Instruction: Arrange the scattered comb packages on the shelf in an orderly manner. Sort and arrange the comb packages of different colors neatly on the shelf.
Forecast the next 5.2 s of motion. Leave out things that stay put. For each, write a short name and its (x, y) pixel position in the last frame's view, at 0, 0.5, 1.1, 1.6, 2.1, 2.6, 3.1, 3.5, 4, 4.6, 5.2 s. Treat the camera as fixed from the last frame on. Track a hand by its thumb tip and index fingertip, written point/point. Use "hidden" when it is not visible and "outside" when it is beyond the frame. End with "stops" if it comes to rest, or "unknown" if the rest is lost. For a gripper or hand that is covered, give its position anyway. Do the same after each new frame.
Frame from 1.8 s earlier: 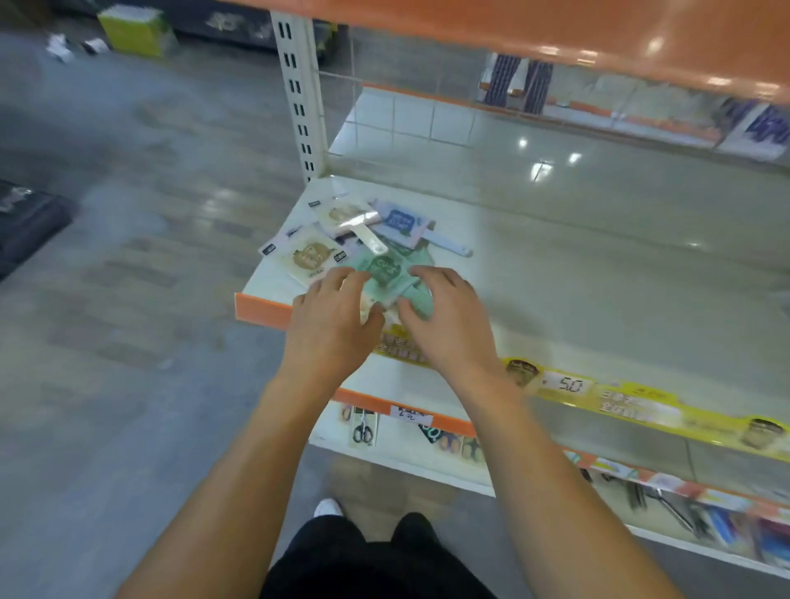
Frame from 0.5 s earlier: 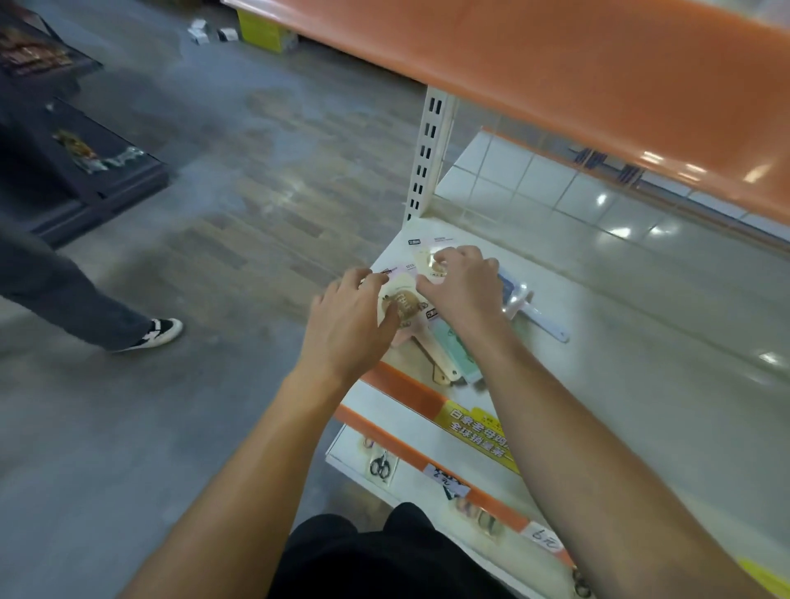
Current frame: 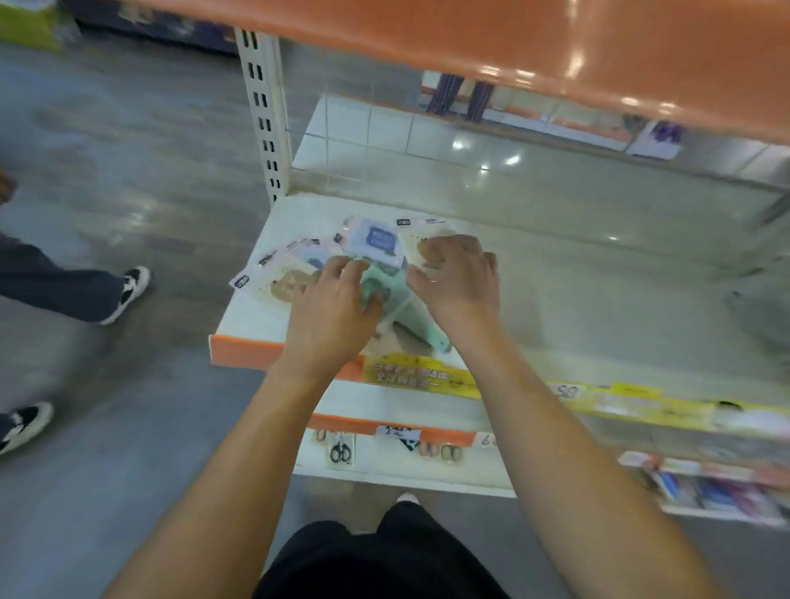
cream comb package: (430, 248) (558, 282) (565, 296) (562, 306) (554, 307) stops
green comb package: (390, 294) (390, 294) (390, 294) (390, 294) (390, 294) (390, 294) (390, 294) (390, 294) (390, 294) (367, 293) (378, 299)
left hand: (375, 296)/(363, 266) (504, 306)/(494, 279) (531, 324)/(514, 300) (548, 317)/(538, 289) (547, 322)/(543, 316) (541, 326)/(544, 320) (540, 331)/(542, 317) (556, 340)/(542, 298) (432, 336)/(409, 300) (340, 294)/(329, 261) (360, 283)/(351, 255)
right hand: (414, 266)/(426, 248) (541, 297)/(551, 283) (545, 310)/(556, 297) (578, 319)/(573, 298) (579, 326)/(571, 323) (577, 324)/(567, 317) (577, 358)/(566, 329) (566, 337)/(568, 302) (473, 324)/(474, 286) (361, 325)/(365, 278) (364, 334)/(376, 291)

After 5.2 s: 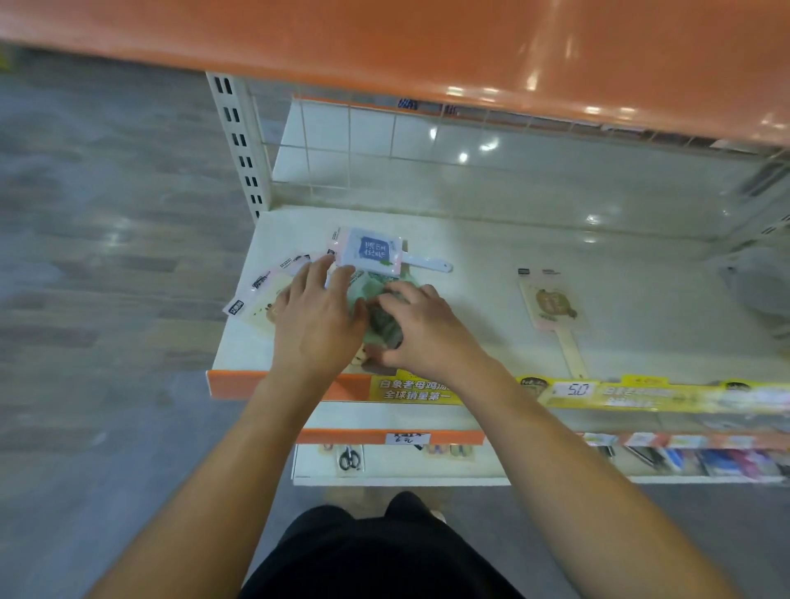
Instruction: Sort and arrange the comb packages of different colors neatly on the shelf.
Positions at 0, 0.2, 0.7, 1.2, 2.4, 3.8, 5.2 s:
cream comb package: (553, 304) (553, 304) (553, 304) (553, 304) (554, 296) (595, 300) (592, 304)
green comb package: (378, 312) (400, 316) (488, 283) (491, 298) (522, 295) (578, 298) (557, 294)
left hand: (358, 301)/(346, 272) (382, 292)/(367, 258) (433, 291)/(423, 261) (434, 298)/(424, 268) (529, 320)/(517, 306) (562, 328)/(553, 318) (384, 304)/(360, 280)
right hand: (368, 352)/(375, 306) (382, 349)/(396, 306) (471, 308)/(493, 286) (470, 315)/(492, 306) (555, 322)/(541, 304) (590, 329)/(577, 309) (410, 303)/(410, 273)

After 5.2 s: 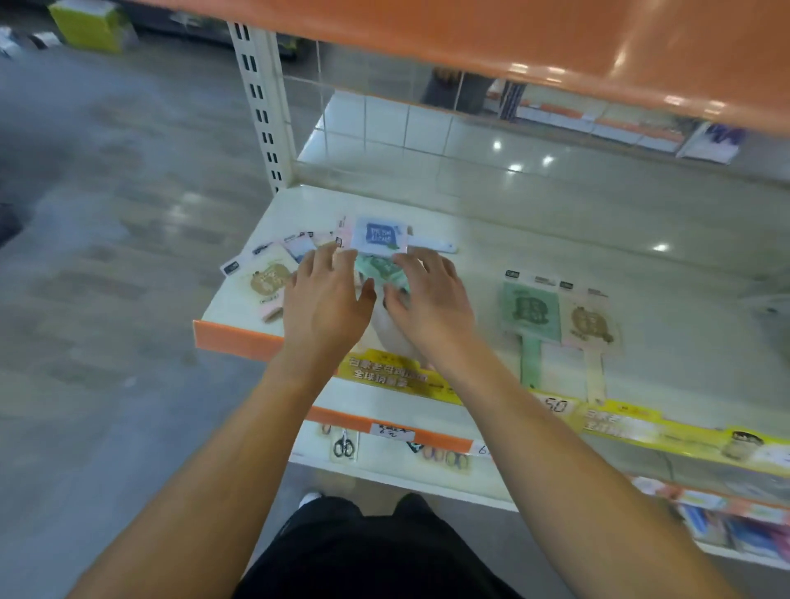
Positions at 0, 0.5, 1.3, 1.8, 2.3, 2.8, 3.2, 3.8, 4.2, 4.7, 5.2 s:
blue comb package: (380, 236) (380, 236) (370, 236) (370, 242) (409, 246) (484, 277) (471, 282) (474, 295) (470, 277) (470, 286) (471, 286)
green comb package: (381, 270) (362, 268) (387, 264) stops
left hand: (365, 282)/(347, 257) (337, 270)/(326, 242) (334, 253)/(319, 236) (336, 253)/(322, 233) (367, 254)/(355, 227) (422, 278)/(419, 252) (418, 283)/(415, 259) (461, 293)/(458, 268) (502, 313)/(498, 288) (512, 318)/(494, 300) (528, 323)/(495, 300)
right hand: (391, 286)/(399, 258) (359, 278)/(365, 255) (367, 256)/(359, 237) (383, 266)/(354, 239) (394, 263)/(414, 236) (464, 286)/(489, 277) (448, 289)/(479, 282) (495, 309)/(509, 297) (534, 321)/(549, 308) (531, 320)/(539, 301) (536, 320)/(541, 301)

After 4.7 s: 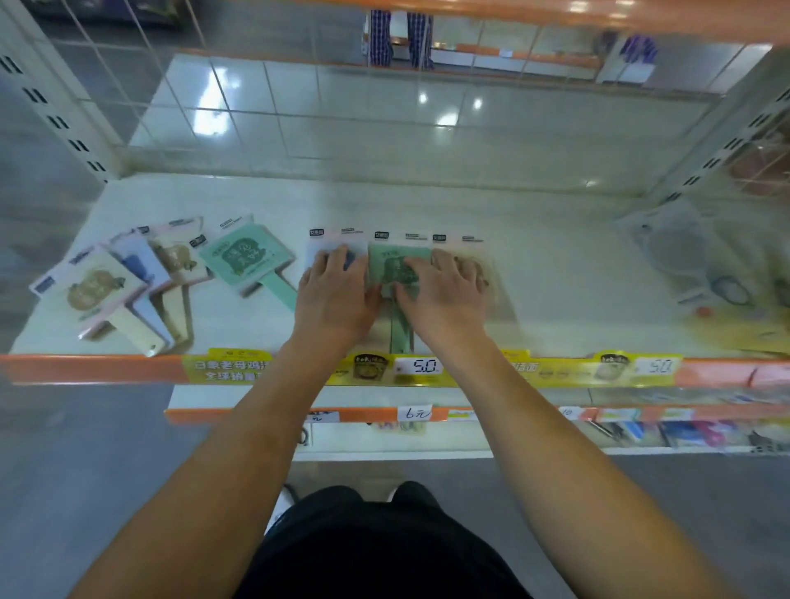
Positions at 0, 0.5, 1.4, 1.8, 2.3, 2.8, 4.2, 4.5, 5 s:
green comb package: (397, 269) (402, 268) (359, 268) stops
blue comb package: (336, 257) (339, 257) (298, 259) (294, 257) stops
green comb package: (244, 257) (244, 257) (244, 257) (244, 257) (244, 257) (244, 257) (194, 248) (207, 218) (335, 244)
left hand: (377, 284)/(361, 268) (395, 287)/(364, 268) (356, 292)/(351, 266) (352, 294)/(349, 263) (288, 293)/(272, 255) (178, 318)/(155, 286) (141, 259)/(131, 234) (159, 246)/(154, 216) (279, 262)/(284, 227)
right hand: (397, 283)/(409, 260) (401, 282)/(410, 260) (377, 283)/(385, 263) (371, 284)/(383, 263) (314, 276)/(327, 242) (211, 302)/(223, 257) (177, 275)/(186, 235) (184, 245)/(203, 211) (303, 266)/(332, 235)

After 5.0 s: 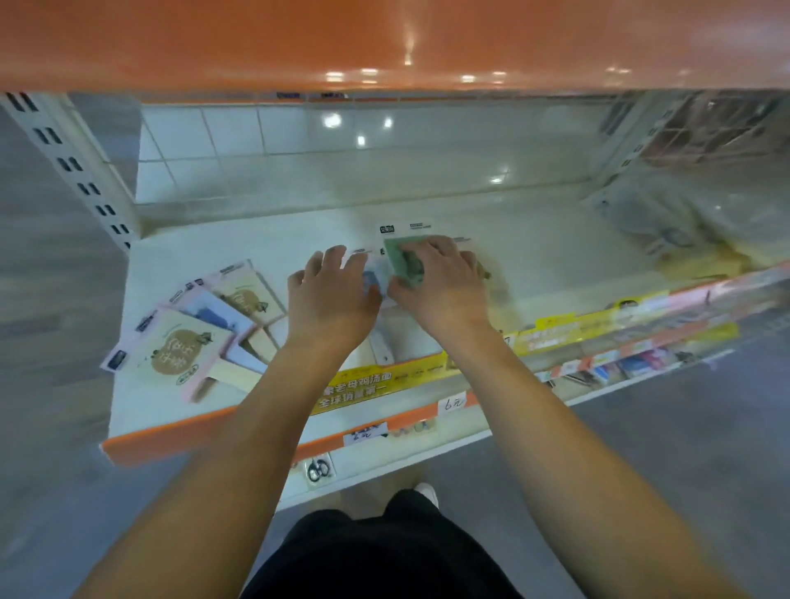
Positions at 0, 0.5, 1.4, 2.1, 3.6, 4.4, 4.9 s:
green comb package: (410, 257) (477, 251) (458, 263) (466, 266) (471, 262) stops
left hand: (373, 282)/(362, 250) (442, 273)/(430, 246) (440, 276)/(422, 254) (467, 292)/(459, 266) (400, 305)/(378, 283) (156, 393)/(123, 367) (112, 402)/(82, 373)
right hand: (392, 281)/(405, 249) (463, 268)/(475, 242) (449, 282)/(458, 258) (499, 283)/(490, 265) (429, 281)/(415, 258) (196, 374)/(194, 338) (171, 390)/(165, 355)

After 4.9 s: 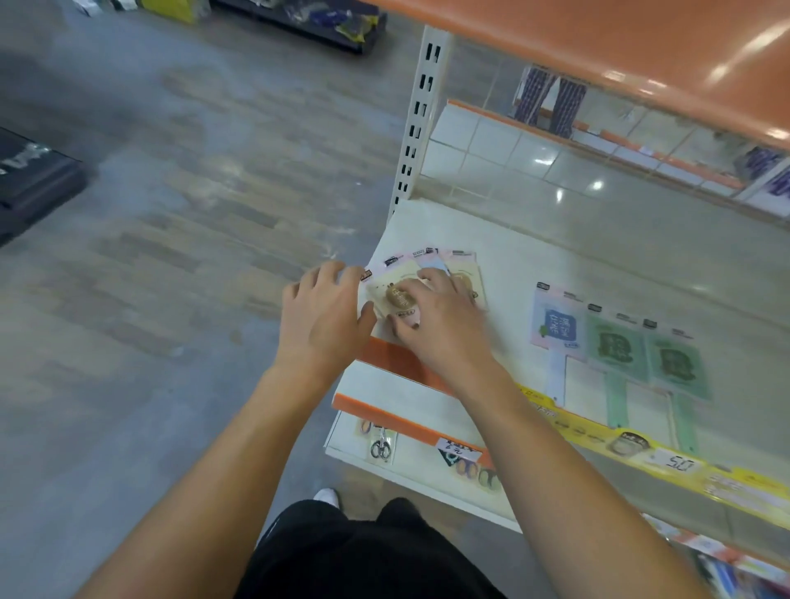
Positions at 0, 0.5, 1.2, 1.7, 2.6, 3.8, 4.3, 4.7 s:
green comb package: (676, 364) (676, 364) (676, 364) (676, 364) (676, 364) (653, 351) stops
cream comb package: (399, 298) (395, 296) (479, 275) (590, 320) (635, 331) (641, 344) (623, 337) (630, 340)
blue comb package: (431, 264) (431, 264) (434, 282) (421, 288) stops
left hand: (365, 303)/(356, 272) (365, 305)/(356, 273) (427, 296)/(426, 263) (530, 336)/(529, 304) (585, 345)/(576, 313) (636, 352)/(628, 332) (630, 364)/(617, 354) (630, 369)/(624, 360)
right hand: (394, 317)/(400, 291) (388, 323)/(392, 297) (455, 298)/(474, 279) (561, 341)/(582, 330) (603, 342)/(619, 333) (676, 373)/(671, 347) (669, 385)/(664, 360) (669, 386)/(664, 359)

